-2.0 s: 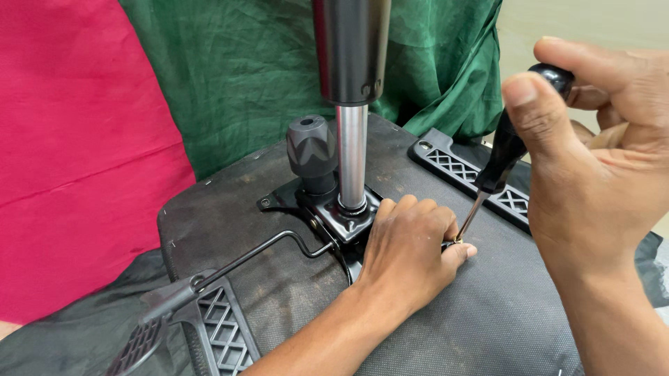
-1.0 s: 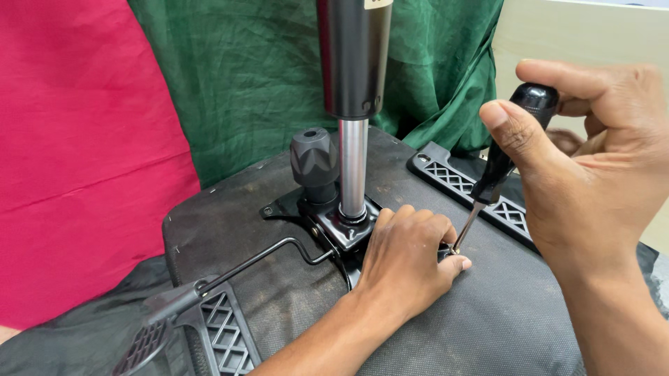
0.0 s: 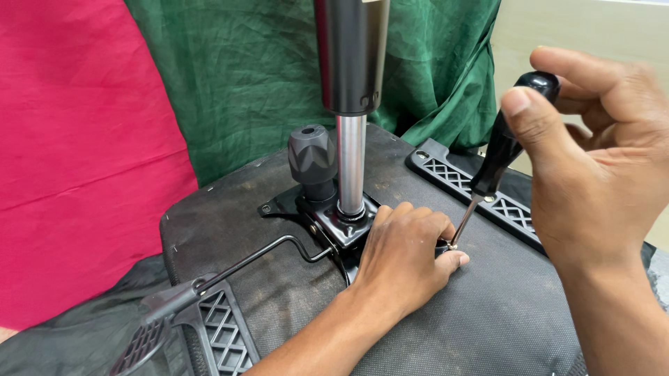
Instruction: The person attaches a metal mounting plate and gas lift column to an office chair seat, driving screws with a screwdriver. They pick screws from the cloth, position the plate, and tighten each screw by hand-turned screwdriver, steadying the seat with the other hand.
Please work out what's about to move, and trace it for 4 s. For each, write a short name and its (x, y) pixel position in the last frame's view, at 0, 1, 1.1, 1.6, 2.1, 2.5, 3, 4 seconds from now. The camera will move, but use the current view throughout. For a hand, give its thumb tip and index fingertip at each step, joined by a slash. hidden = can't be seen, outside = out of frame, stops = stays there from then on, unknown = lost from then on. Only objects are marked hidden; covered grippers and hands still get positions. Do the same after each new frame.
large black-handled screwdriver: (497, 160) (503, 158) (501, 158) (500, 159) (495, 159) (511, 159) (498, 155) (434, 154)
small metal screw: (452, 248) (456, 247) (456, 247) (454, 245) (456, 244) (457, 243) (461, 244) (347, 272)
left hand: (466, 261)/(445, 245) (474, 266)/(447, 246) (475, 266)/(446, 248) (476, 266)/(448, 250) (475, 261)/(448, 248) (469, 257)/(446, 246) (471, 254)/(442, 251) (363, 274)/(349, 249)
right hand: (512, 91)/(542, 58) (536, 97)/(540, 69) (520, 93)/(536, 65) (500, 97)/(525, 65) (494, 105)/(527, 68) (523, 85)/(538, 57) (498, 97)/(531, 51) (428, 133)/(444, 90)

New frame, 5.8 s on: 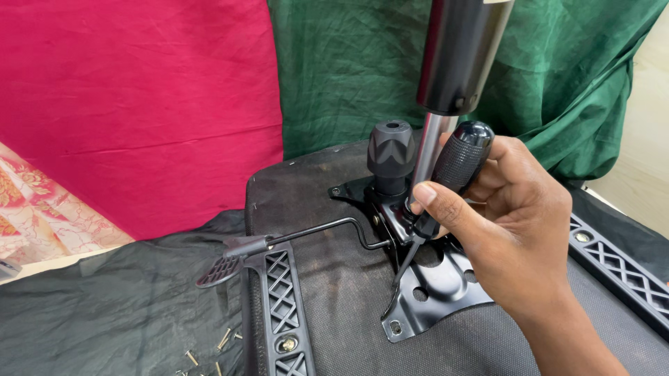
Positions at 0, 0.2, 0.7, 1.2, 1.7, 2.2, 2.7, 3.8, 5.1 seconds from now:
large black-handled screwdriver: (438, 204) (444, 204) (437, 206) (450, 205) (526, 116) (486, 93) hidden hidden hidden
left hand: (164, 350)/(181, 360) (145, 346)/(171, 351) (86, 340)/(139, 328) (98, 198)/(156, 183) (362, 146)/(353, 156) (392, 108)/(400, 133) (389, 113)/(390, 141) (391, 113)/(384, 143) (391, 117)/(375, 145)
right hand: (424, 187)/(444, 159) (432, 184)/(450, 156) (425, 186)/(443, 154) (443, 184)/(459, 150) (534, 92)/(553, 68) (446, 85)/(480, 35) (443, 93)/(471, 62) (446, 68)/(458, 58) (439, 102)/(451, 80)

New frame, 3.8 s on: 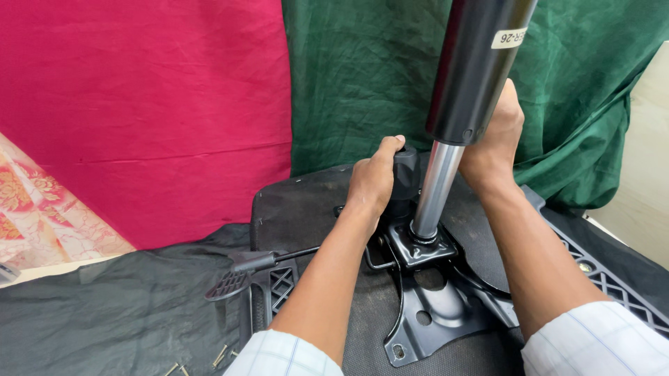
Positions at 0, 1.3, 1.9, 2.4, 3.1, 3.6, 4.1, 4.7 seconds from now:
large black-handled screwdriver: hidden hidden (507, 240) (393, 260) (380, 354) outside (362, 330) (362, 330)
left hand: (400, 138)/(391, 165) (401, 142)/(383, 167) (400, 266)/(375, 250) (358, 246)/(331, 218) (329, 221)/(332, 208) (407, 231)/(401, 225) (509, 235)/(482, 217) (499, 203)/(474, 189)
right hand: (454, 99)/(466, 91) (447, 131)/(458, 111) (506, 229)/(541, 223) (377, 263)/(406, 236) outside/(375, 351) (373, 347)/(380, 308) (473, 295)/(478, 276) (572, 247)/(567, 250)

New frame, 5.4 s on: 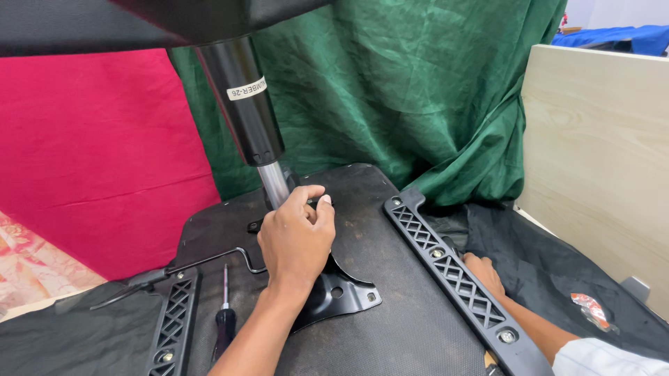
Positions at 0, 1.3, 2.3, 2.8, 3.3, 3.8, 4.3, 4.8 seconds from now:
slim black-handled screwdriver: hidden (362, 132) (306, 125) (293, 121) (293, 122) (291, 125) (286, 125) (286, 126)
left hand: (327, 199)/(321, 193) (275, 202)/(266, 188) (294, 154)/(297, 158) (302, 159)/(297, 158) (300, 179)/(294, 167) (299, 182)/(292, 173) (299, 183)/(288, 164) (299, 184)/(289, 166)
right hand: (451, 267)/(463, 261) (350, 116)/(350, 136) (292, 127)/(312, 114) (270, 96)/(281, 62) (273, 94)/(284, 63) (271, 95)/(284, 65) (268, 96)/(272, 67) (267, 93)/(267, 62)

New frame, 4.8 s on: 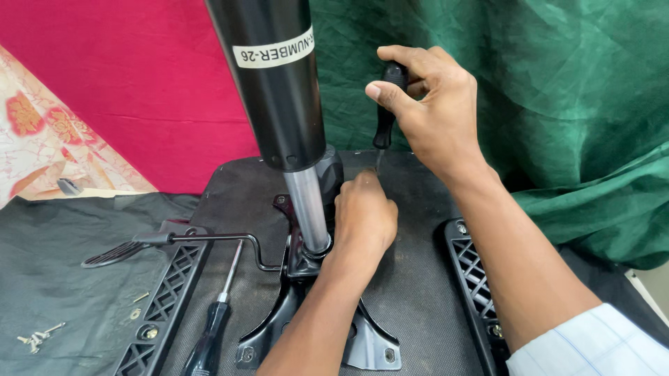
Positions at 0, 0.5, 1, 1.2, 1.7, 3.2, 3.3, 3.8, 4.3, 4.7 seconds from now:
small metal screw: hidden hidden hidden hidden (367, 190) (373, 197) (374, 197) (377, 195) (381, 194) (381, 199)
left hand: (376, 202)/(370, 175) (379, 202)/(373, 180) (385, 205)/(365, 165) (377, 200)/(363, 161) (431, 245)/(424, 244) (442, 259)/(430, 257) (441, 260)/(431, 256) (440, 259)/(431, 254) (394, 225)/(364, 203) (349, 211)/(291, 179)
right hand: (372, 90)/(384, 49) (365, 87)/(377, 49) (373, 83)/(387, 43) (385, 80)/(386, 46) (366, 81)/(363, 51) (383, 82)/(381, 43) (369, 79)/(379, 44) (353, 86)/(370, 45) (373, 86)/(385, 47) (381, 84)/(381, 40)

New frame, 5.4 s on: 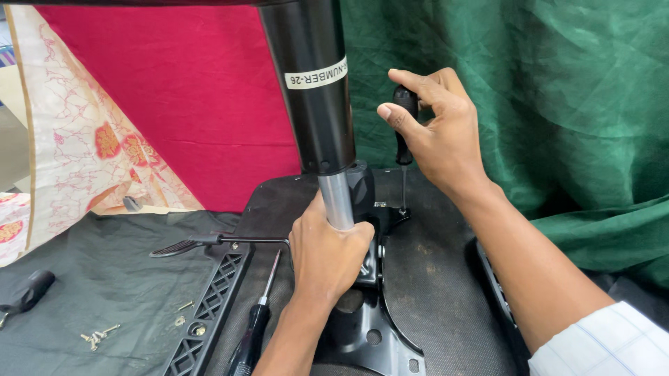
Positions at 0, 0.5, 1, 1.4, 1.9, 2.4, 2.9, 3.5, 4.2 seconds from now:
left hand: (359, 224)/(343, 199) (355, 226)/(341, 203) (358, 227)/(337, 189) (359, 226)/(335, 184) (357, 228)/(335, 189) (357, 227)/(336, 193) stops
right hand: (385, 111)/(395, 74) (387, 109)/(398, 71) (399, 99)/(408, 67) (388, 106)/(402, 70) (385, 111)/(394, 73) (416, 102)/(422, 68) (420, 106)/(430, 65) (391, 106)/(399, 72) (392, 107)/(395, 72)

